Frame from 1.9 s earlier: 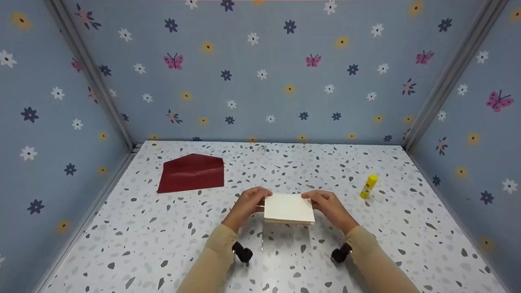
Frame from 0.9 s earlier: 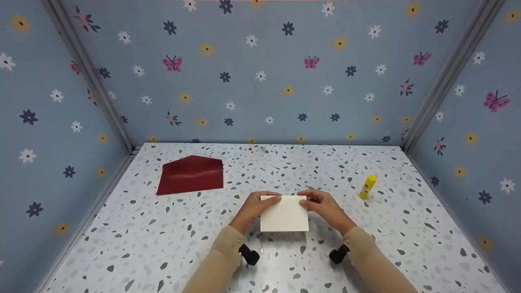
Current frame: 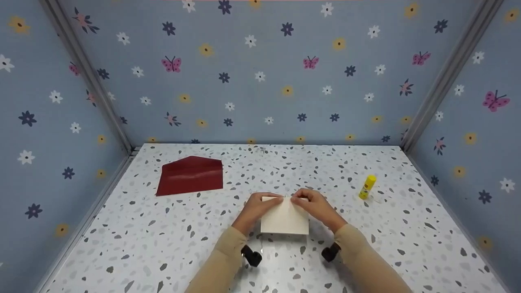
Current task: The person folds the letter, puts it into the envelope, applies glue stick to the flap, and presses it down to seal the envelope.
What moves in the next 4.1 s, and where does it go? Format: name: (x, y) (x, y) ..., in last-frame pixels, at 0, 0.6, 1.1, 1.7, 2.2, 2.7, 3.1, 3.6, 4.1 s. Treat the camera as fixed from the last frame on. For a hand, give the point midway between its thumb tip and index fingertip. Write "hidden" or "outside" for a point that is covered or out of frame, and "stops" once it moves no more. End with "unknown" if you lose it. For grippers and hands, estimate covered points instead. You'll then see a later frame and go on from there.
folded white paper letter: (285, 216) (285, 215) (286, 214) (287, 213) (285, 212) (284, 207) (283, 206) stops
left hand: (277, 193) (273, 194) (272, 192) (270, 190) (266, 189) (269, 194) (269, 200) (264, 190) (265, 190)
right hand: (286, 195) (289, 195) (293, 194) (298, 193) (298, 192) (299, 191) (298, 190) (297, 195) (291, 202)

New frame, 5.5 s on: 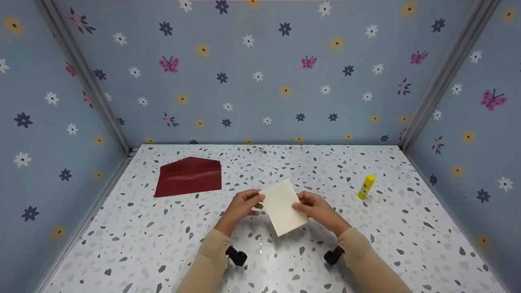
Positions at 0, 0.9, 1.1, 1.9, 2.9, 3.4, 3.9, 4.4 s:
folded white paper letter: (283, 208) (293, 204) (293, 204) (297, 203) (297, 203) (299, 202) stops
red envelope: (190, 177) (190, 177) (190, 177) (189, 177) (203, 181) (211, 183) (224, 188) (243, 194)
left hand: (259, 190) (215, 177) (209, 178) (202, 182) (210, 191) (216, 193) (225, 196) (241, 204)
right hand: (286, 200) (296, 197) (296, 198) (299, 196) (301, 195) (302, 195) stops

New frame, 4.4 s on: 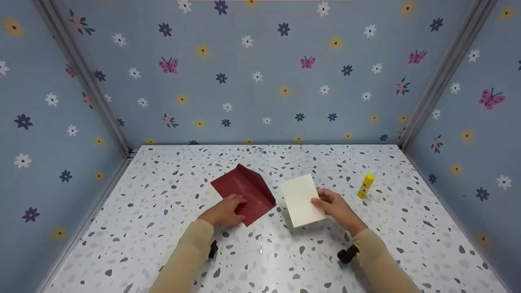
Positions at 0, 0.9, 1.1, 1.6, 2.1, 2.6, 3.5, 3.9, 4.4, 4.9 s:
folded white paper letter: (302, 200) (306, 196) (307, 193) (306, 190) (297, 188) (305, 196) (306, 199) (306, 198) (307, 198) (308, 193)
red envelope: (243, 194) (269, 204) (277, 208) (281, 211) (281, 213) (284, 211) (283, 210) stops
left hand: (241, 204) (260, 216) (264, 220) (268, 222) (268, 222) (268, 222) (264, 203) stops

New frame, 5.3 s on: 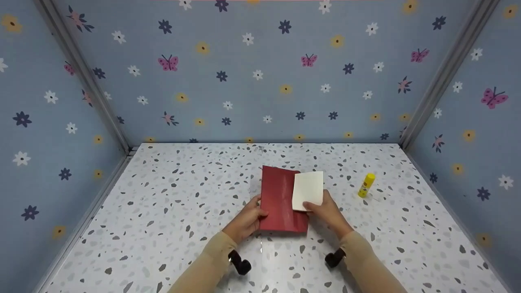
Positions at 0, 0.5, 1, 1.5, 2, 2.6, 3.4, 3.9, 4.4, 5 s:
folded white paper letter: (308, 191) (309, 188) (309, 189) (305, 187) (302, 186) (300, 187) (298, 187) (295, 190) (294, 191) hidden
red envelope: (283, 200) (284, 192) (285, 190) (284, 190) (282, 189) (283, 189) stops
left hand: (262, 200) (264, 193) (265, 192) (265, 193) (261, 192) (262, 192) (265, 187) stops
right hand: (303, 193) (304, 190) (300, 190) (296, 189) (305, 182) (302, 184) (296, 185) (291, 190) stops

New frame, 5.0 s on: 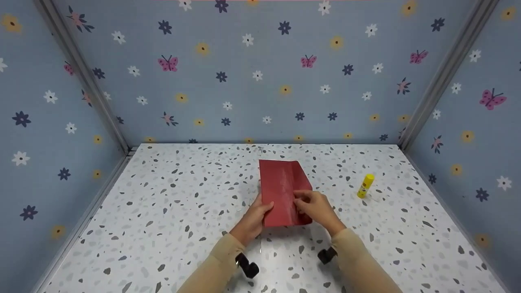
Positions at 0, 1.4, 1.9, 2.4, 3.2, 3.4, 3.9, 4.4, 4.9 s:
red envelope: (284, 193) (276, 186) (273, 181) (275, 184) (282, 195) (283, 195) (286, 196) (285, 200) (285, 203)
left hand: (266, 189) (261, 187) (259, 182) (255, 181) (242, 179) (243, 182) (246, 188) (247, 198) (247, 205)
right hand: (287, 192) (304, 182) (287, 200) (289, 204) (306, 205) (309, 202) (314, 192) (313, 192) (310, 198)

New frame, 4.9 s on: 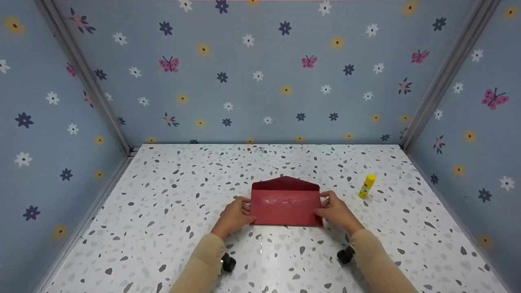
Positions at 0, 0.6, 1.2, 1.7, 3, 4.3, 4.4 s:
right hand: (311, 198) (310, 203) (310, 203) (310, 202) (348, 165) (360, 181) (360, 182)

